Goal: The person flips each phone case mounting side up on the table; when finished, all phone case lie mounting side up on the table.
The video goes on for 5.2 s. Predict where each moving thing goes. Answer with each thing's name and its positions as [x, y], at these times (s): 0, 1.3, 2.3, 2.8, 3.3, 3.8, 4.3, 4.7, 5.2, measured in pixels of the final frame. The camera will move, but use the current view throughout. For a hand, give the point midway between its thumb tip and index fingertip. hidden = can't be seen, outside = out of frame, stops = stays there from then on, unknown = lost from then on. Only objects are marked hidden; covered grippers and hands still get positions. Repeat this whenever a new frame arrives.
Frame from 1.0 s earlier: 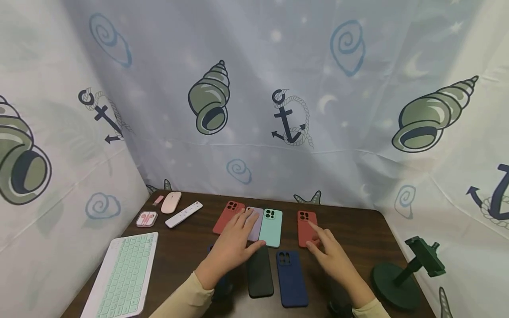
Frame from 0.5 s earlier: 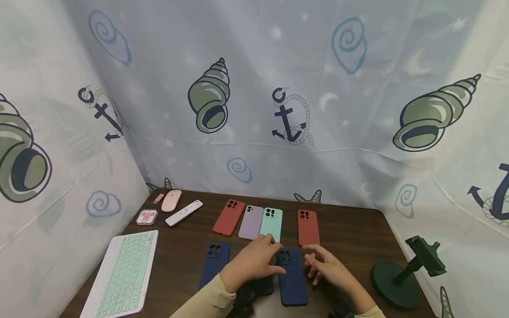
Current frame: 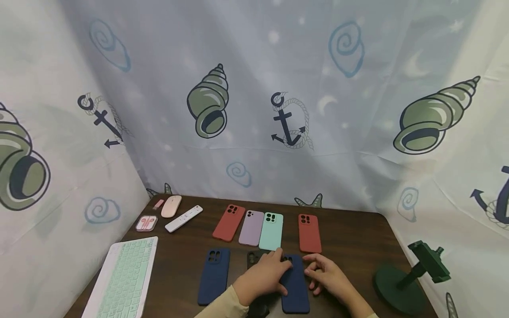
navy blue phone case: [294, 284] [296, 280] [294, 276] [295, 277] [296, 276] [299, 273] [303, 271] [306, 273] [308, 273]
left hand: [285, 278] [290, 270] [293, 261] [293, 260] [292, 263] [288, 265] [288, 269] stops
right hand: [297, 262] [297, 262] [294, 262] [294, 262] [294, 265] [299, 262] [306, 259] stops

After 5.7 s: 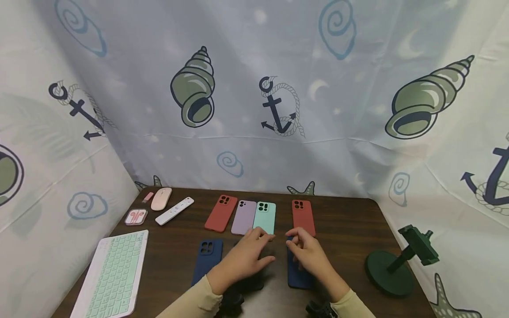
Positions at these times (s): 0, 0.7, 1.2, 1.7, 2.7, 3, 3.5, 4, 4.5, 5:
black phone case: [253, 283] [253, 283] [250, 266] stops
left hand: [269, 247] [236, 253] [239, 254] [240, 255] [242, 252] [247, 245] [250, 245] [248, 243] [249, 244] [244, 245]
right hand: [279, 238] [252, 244] [251, 250] [252, 250] [251, 247] [250, 245] [249, 245] [248, 252] [247, 257] [247, 260]

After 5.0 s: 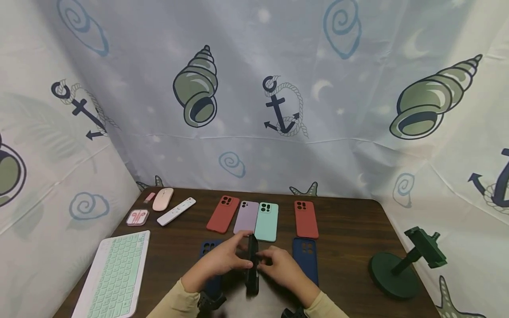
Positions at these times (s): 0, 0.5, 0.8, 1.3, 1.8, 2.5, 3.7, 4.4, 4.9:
black phone case: [253, 264] [254, 264] [258, 262] [261, 263] [260, 263] [263, 258] stops
navy blue phone case: [208, 252] [208, 252] [208, 252] [208, 252] [208, 252] [208, 252] [209, 265] stops
left hand: [247, 246] [241, 252] [243, 254] [244, 255] [244, 250] [199, 239] [198, 250] [199, 248] [201, 246]
right hand: [250, 261] [256, 256] [261, 254] [262, 254] [261, 246] [220, 246] [216, 249] [213, 245] [209, 247]

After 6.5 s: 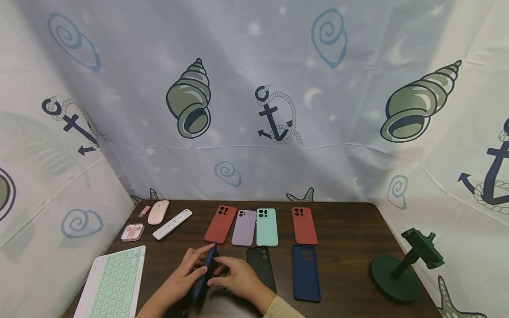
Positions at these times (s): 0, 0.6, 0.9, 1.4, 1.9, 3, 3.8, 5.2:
left hand: [205, 255] [200, 252] [197, 253] [195, 259] [200, 262] [215, 221] [213, 225] [218, 226]
right hand: [204, 270] [206, 271] [209, 268] [212, 266] [214, 266] [219, 220] [224, 225] [219, 224]

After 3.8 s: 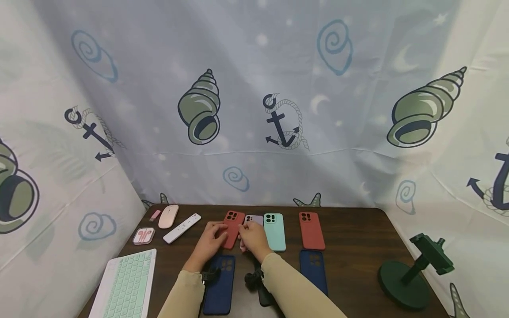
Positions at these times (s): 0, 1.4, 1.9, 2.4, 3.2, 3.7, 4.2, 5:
red phone case: [231, 229] [229, 224] [232, 227] [232, 226] [222, 222] [224, 224] stops
left hand: [222, 229] [226, 230] [227, 234] [225, 231] [213, 220] [211, 222] [209, 228] [219, 224]

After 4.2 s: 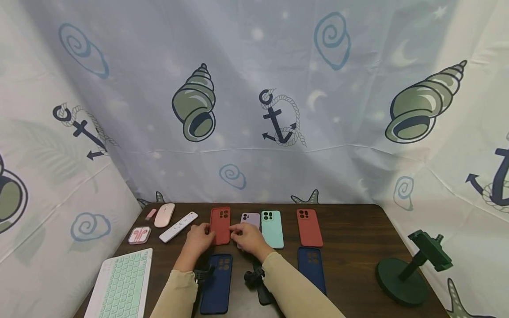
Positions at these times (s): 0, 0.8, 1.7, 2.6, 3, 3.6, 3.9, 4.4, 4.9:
lavender phone case: [251, 220] [251, 220] [243, 229] [245, 230] [246, 228] [245, 224] [244, 223] [242, 222] [239, 220]
left hand: [206, 227] [216, 223] [241, 234] [241, 236] [241, 235] [242, 232] [243, 229] [241, 226] [235, 221]
right hand: [224, 231] [233, 218] [248, 231] [248, 239] [248, 232] [247, 228] [247, 228] [244, 232] [240, 241]

